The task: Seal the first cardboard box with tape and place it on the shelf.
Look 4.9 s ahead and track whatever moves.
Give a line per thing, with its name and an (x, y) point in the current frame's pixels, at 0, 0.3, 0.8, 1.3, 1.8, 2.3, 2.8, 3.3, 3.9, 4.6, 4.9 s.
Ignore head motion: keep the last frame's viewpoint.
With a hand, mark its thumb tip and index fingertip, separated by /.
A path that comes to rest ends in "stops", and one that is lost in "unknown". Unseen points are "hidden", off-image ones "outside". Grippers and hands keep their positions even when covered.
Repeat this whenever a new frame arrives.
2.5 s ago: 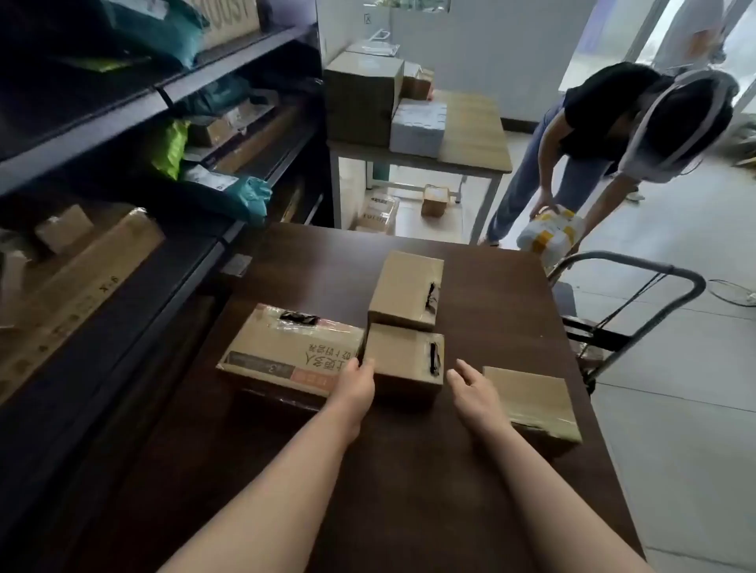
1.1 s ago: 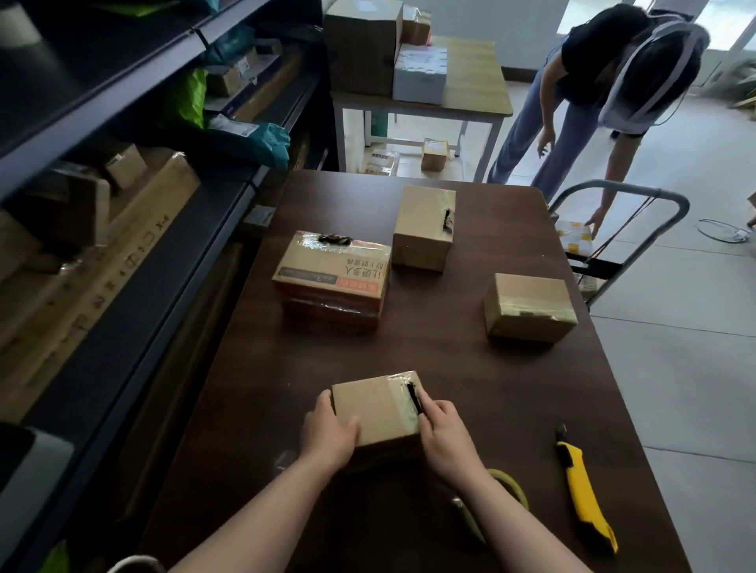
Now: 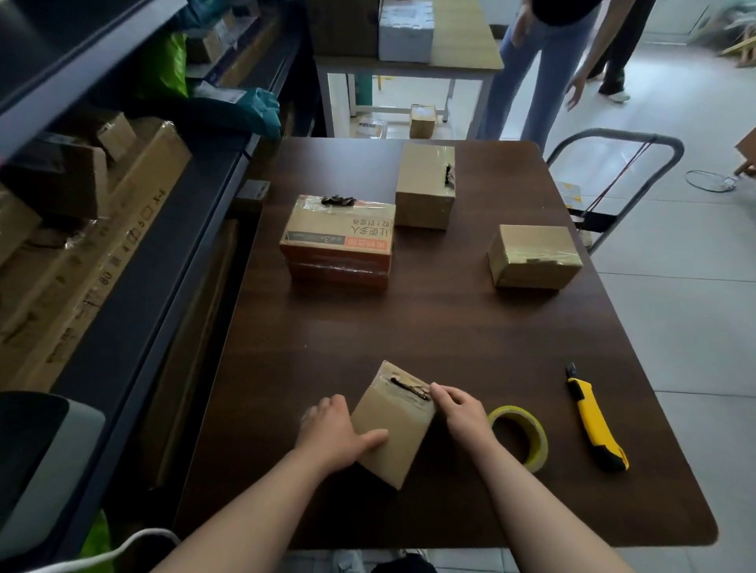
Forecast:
small plain cardboard box: (393, 423) (403, 413) (403, 400) (404, 399) (401, 403) (400, 402) (402, 401) (398, 402) (393, 416) (385, 425) (391, 416)
left hand: (387, 427)/(345, 402) (398, 371)/(383, 372) (390, 378)/(385, 372) (397, 378)/(382, 369) (385, 375)/(381, 364) (385, 374)/(378, 361) (394, 377)/(376, 359) (392, 401)/(386, 365) (400, 402)/(397, 370) (392, 403)/(390, 366) (394, 376)/(388, 370)
right hand: (431, 386)/(427, 389) (423, 381)/(420, 384) (418, 380)/(417, 385) (420, 383)/(419, 384) (427, 386)/(415, 386) (410, 384)/(419, 385) (413, 390)/(417, 387) (408, 413)/(420, 382) (409, 412)/(415, 377) (414, 406)/(419, 375) (404, 381)/(417, 374)

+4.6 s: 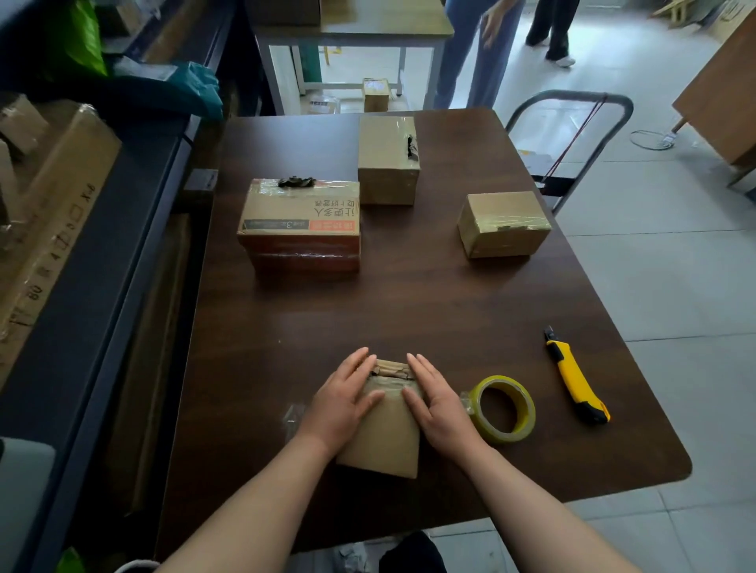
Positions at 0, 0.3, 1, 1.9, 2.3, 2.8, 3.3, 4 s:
yellowish roll of clear tape: (502, 409) (502, 409) (502, 409) (501, 371) (520, 354) (540, 335) (527, 334) (494, 343)
left hand: (381, 389)/(374, 350) (380, 360)/(373, 355) (371, 363)/(371, 358) (485, 382)/(478, 349) (507, 348)/(514, 343) (482, 304)/(485, 314) (467, 327)/(450, 315) (430, 296)/(432, 300)
right hand: (403, 388)/(404, 356) (390, 364)/(403, 355) (402, 368)/(403, 354) (511, 389)/(494, 376) (537, 358)/(514, 345) (547, 311)/(540, 322) (524, 327)/(515, 303) (507, 304)/(478, 322)

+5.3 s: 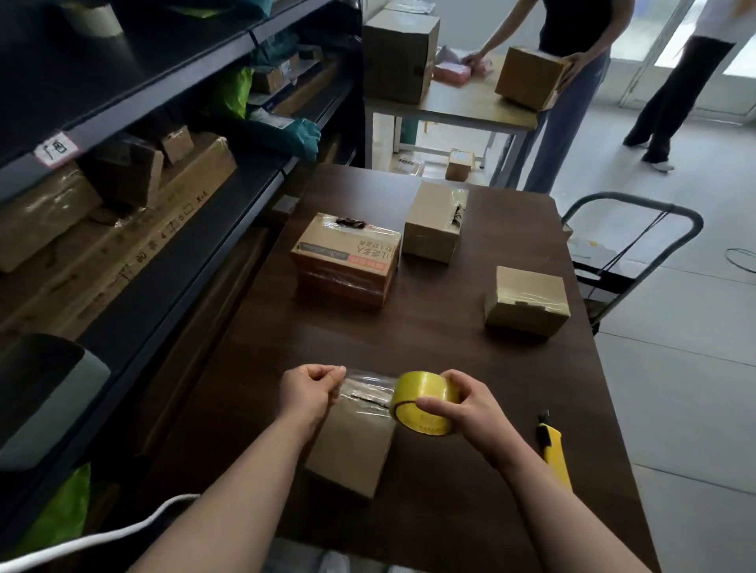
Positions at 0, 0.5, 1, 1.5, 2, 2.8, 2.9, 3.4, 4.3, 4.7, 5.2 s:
small plain cardboard box: (353, 441) (353, 441) (353, 441) (353, 441) (362, 442) (365, 412) (365, 412) (364, 412) (380, 404) (398, 389) (398, 389)
yellowish roll of clear tape: (425, 403) (430, 426) (425, 428) (423, 430) (423, 436) (419, 438) (420, 442) (427, 459) stops
yellow and black utility knife: (555, 460) (555, 460) (555, 460) (555, 460) (555, 460) (555, 460) (555, 460) (555, 460) (555, 460) (555, 460) (531, 448)
left hand: (343, 370)/(341, 373) (340, 381)/(339, 385) (339, 378)/(338, 381) (339, 381)/(338, 383) (340, 384)/(340, 374) (385, 374)/(361, 347) (381, 372)/(361, 347) (376, 372)/(363, 348) (402, 434)/(380, 431) (420, 440)/(382, 420) (418, 435)/(403, 420)
right hand: (414, 403)/(429, 393) (411, 426)/(432, 409) (407, 426)/(429, 412) (405, 428)/(427, 419) (405, 433)/(425, 421) (431, 429)/(428, 444) (432, 431)/(431, 447) (437, 445)/(439, 466) (442, 447)/(441, 470) (499, 443)/(507, 433) (526, 457)/(528, 426)

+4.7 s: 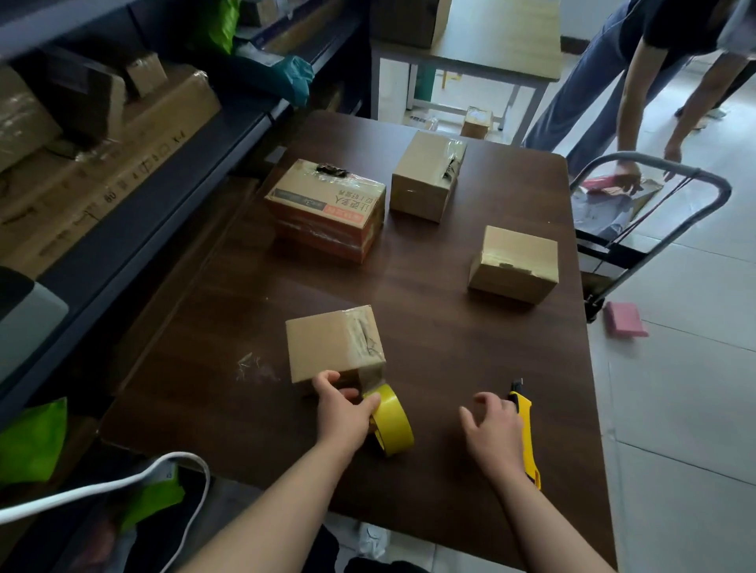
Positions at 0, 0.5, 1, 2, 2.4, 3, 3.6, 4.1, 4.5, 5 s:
small plain cardboard box: (335, 348) (335, 348) (335, 348) (335, 348) (342, 326) (333, 327) (336, 326) (334, 324) (339, 324) (359, 373)
yellowish roll of clear tape: (390, 419) (389, 419) (369, 420) (358, 415) (354, 422) (311, 425) (284, 374) (240, 373) (242, 385) (260, 390)
yellow and black utility knife: (526, 435) (496, 414) (417, 364) (433, 383) (409, 378) stops
left hand: (376, 397)/(340, 374) (377, 392)/(366, 376) (370, 378)/(367, 379) (361, 370)/(354, 372) (350, 377)/(343, 379) (320, 376)/(315, 384) (290, 367)/(282, 352) (289, 368)/(292, 340) (291, 355)/(284, 324) (344, 360)/(331, 354)
right hand: (462, 407)/(473, 397) (490, 422)/(498, 393) (406, 362)/(404, 353) (436, 392)/(424, 367) (369, 383)/(367, 344) (359, 376)/(365, 338) (380, 361)/(376, 332) (389, 345)/(383, 320) (401, 340)/(388, 322) (404, 348)/(394, 330)

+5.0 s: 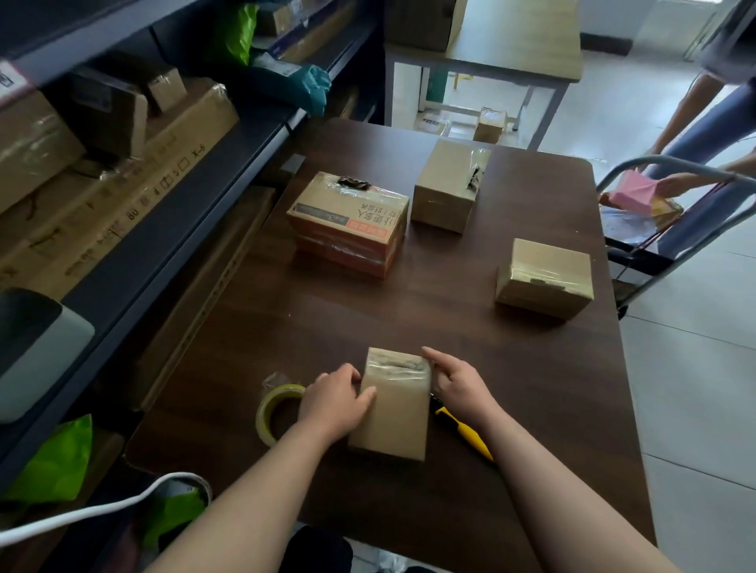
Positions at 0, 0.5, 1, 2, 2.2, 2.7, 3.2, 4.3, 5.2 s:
small plain cardboard box: (393, 403) (394, 403) (392, 403) (386, 430) stops
yellowish roll of clear tape: (285, 415) (285, 415) (285, 415) (299, 400) (338, 366) (398, 354) (420, 342) (433, 334) (431, 348)
left hand: (373, 383)/(359, 376) (389, 358)/(373, 357) (364, 357)/(356, 349) (314, 413)/(306, 413) (344, 402)/(344, 391) (373, 330)/(370, 336) (386, 330)/(386, 343) (412, 343)/(416, 345) (389, 324)/(393, 334)
right hand: (434, 370)/(423, 350) (400, 357)/(421, 344) (432, 367)/(436, 355) (416, 367)/(422, 348) (357, 357)/(353, 359) (395, 372)/(395, 338) (414, 369)/(412, 334) (416, 357)/(416, 326) (420, 361)/(419, 333)

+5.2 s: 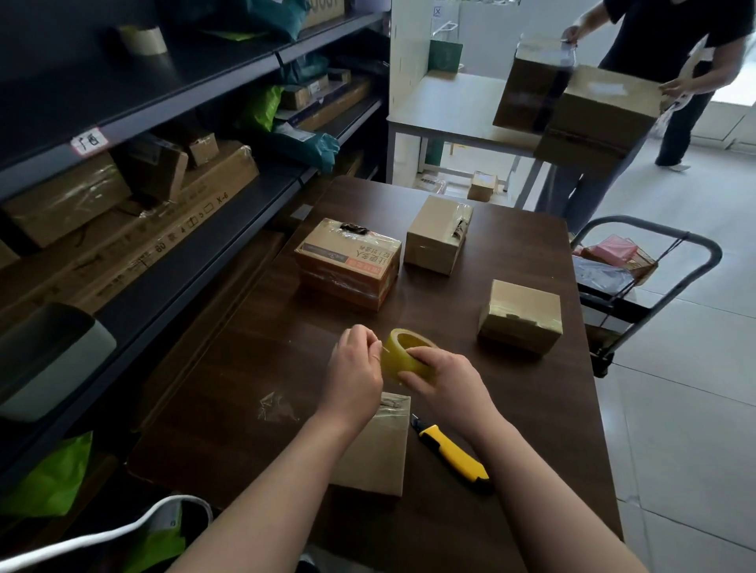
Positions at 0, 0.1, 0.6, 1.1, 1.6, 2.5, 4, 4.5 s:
small plain cardboard box: (374, 447) (374, 447) (374, 447) (374, 447) (374, 447) (374, 447) (351, 418) (345, 419)
yellowish roll of clear tape: (410, 358) (406, 361) (448, 393) (451, 424) (452, 421) (446, 432) (427, 409) (413, 415)
left hand: (375, 337)/(378, 347) (370, 333)/(375, 343) (339, 345)/(341, 353) (332, 382)/(331, 391) (336, 381)/(336, 391) (337, 405)/(336, 407) (349, 409)/(322, 394) (334, 411)/(320, 401)
right hand: (401, 372)/(402, 349) (398, 372)/(404, 359) (435, 369)/(456, 389) (434, 402)/(450, 413) (434, 399)/(451, 411) (428, 405)/(444, 413) (415, 377)/(438, 405) (406, 389)/(418, 410)

